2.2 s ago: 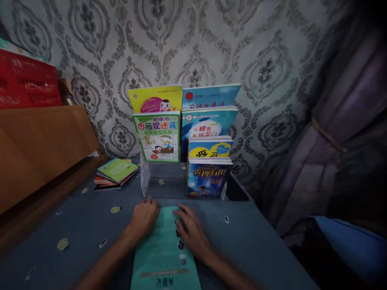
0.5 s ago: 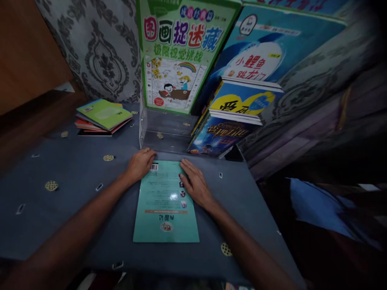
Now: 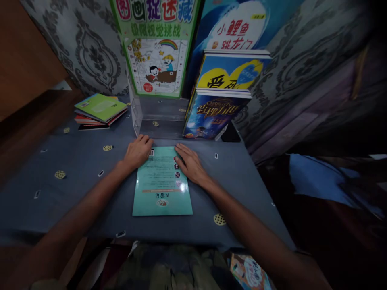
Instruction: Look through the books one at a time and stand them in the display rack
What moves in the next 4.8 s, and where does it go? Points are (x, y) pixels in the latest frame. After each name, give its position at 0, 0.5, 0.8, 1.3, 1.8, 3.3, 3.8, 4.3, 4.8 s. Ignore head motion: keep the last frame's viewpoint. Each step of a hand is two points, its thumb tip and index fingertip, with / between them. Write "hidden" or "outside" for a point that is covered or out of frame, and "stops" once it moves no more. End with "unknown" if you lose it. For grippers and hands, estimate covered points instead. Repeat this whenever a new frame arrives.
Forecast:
teal Journey to the West book: (162, 180) (162, 180) (162, 180) (162, 180) (162, 180) (158, 173) (161, 171) (163, 170) (164, 170)
left hand: (151, 145)/(152, 145) (172, 156)/(176, 149) (160, 153)/(163, 147) (147, 154)/(152, 148) (147, 155)/(150, 149) (186, 181)/(187, 164) (189, 184)/(187, 173) (191, 181)/(187, 174) (189, 180)/(187, 174)
right hand: (175, 158)/(172, 148) (182, 151)/(177, 139) (179, 155)/(175, 143) (172, 162)/(168, 152) (180, 182)/(173, 169) (165, 231)/(155, 222) (197, 157)/(186, 161) (200, 159)/(192, 168) (204, 159)/(191, 167)

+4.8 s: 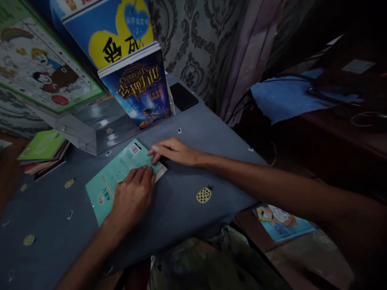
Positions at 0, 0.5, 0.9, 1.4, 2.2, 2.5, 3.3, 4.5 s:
teal Journey to the West book: (124, 180) (124, 180) (127, 183) (129, 184) (133, 168) (132, 169) (131, 168) (156, 217)
left hand: (152, 175)/(153, 169) (155, 177)/(153, 171) (129, 173)/(129, 167) (110, 179)/(108, 177) (152, 202)/(149, 182) (152, 199)/(152, 184) (152, 199)/(152, 189) (146, 271)/(137, 230)
right hand: (150, 147)/(150, 160) (151, 159)/(153, 167) (154, 178)/(158, 181) (150, 170)/(150, 167) (145, 151)/(139, 149) (155, 175)/(141, 174) (160, 196)/(157, 196) (188, 259)/(175, 253)

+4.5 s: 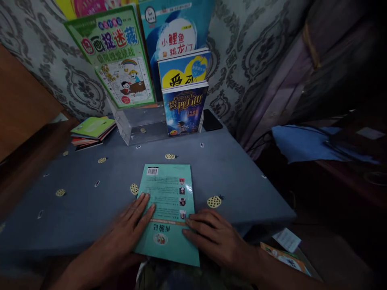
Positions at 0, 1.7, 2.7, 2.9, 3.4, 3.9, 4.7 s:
teal Journey to the West book: (167, 208) (158, 171) (157, 172) (156, 171) (156, 168) (157, 167) (156, 170)
right hand: (196, 240)/(185, 234) (183, 145)/(183, 145) (191, 157)/(184, 156) (191, 156)/(184, 155) (194, 153)/(186, 150) (196, 151)/(189, 150) (192, 157)/(186, 158)

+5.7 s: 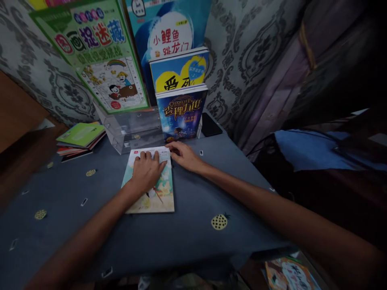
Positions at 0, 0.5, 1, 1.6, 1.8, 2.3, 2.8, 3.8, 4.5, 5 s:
left hand: (164, 162)/(156, 154) (161, 160)/(156, 153) (171, 208)/(176, 189) (168, 202)/(172, 194) (169, 202)/(171, 194) (164, 190)/(171, 180) (166, 158)/(167, 148) (133, 160)/(136, 154) stops
right hand: (171, 153)/(163, 148) (169, 152)/(161, 151) (176, 179)/(166, 181) (178, 188)/(169, 189) (179, 190)/(169, 191) (176, 210)/(173, 213) (177, 210)/(175, 214) (159, 160)/(157, 151) (160, 200)/(158, 174) (160, 201)/(159, 173)

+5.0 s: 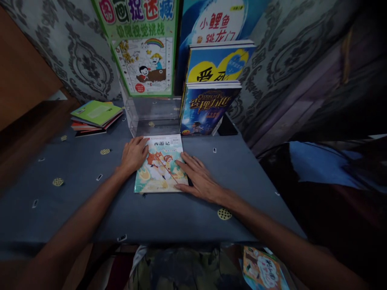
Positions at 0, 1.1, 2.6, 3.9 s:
teal Journey to the West book: (161, 163) (162, 161) (160, 138) (144, 103)
left hand: (147, 146)/(148, 140) (145, 141)/(147, 140) (138, 123)/(140, 136) (99, 67)/(119, 81)
right hand: (174, 187)/(173, 162) (179, 194)/(176, 161) (185, 128)/(179, 125) (172, 86)/(161, 75)

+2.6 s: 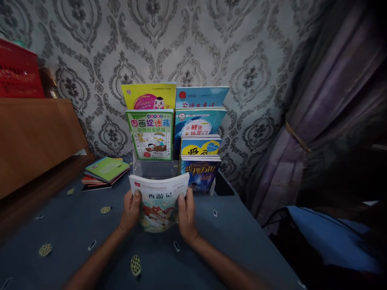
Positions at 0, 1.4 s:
teal Journey to the West book: (159, 203) (150, 176)
left hand: (143, 190)/(143, 198) (126, 155)/(134, 156)
right hand: (180, 195)/(176, 190) (170, 166)/(163, 157)

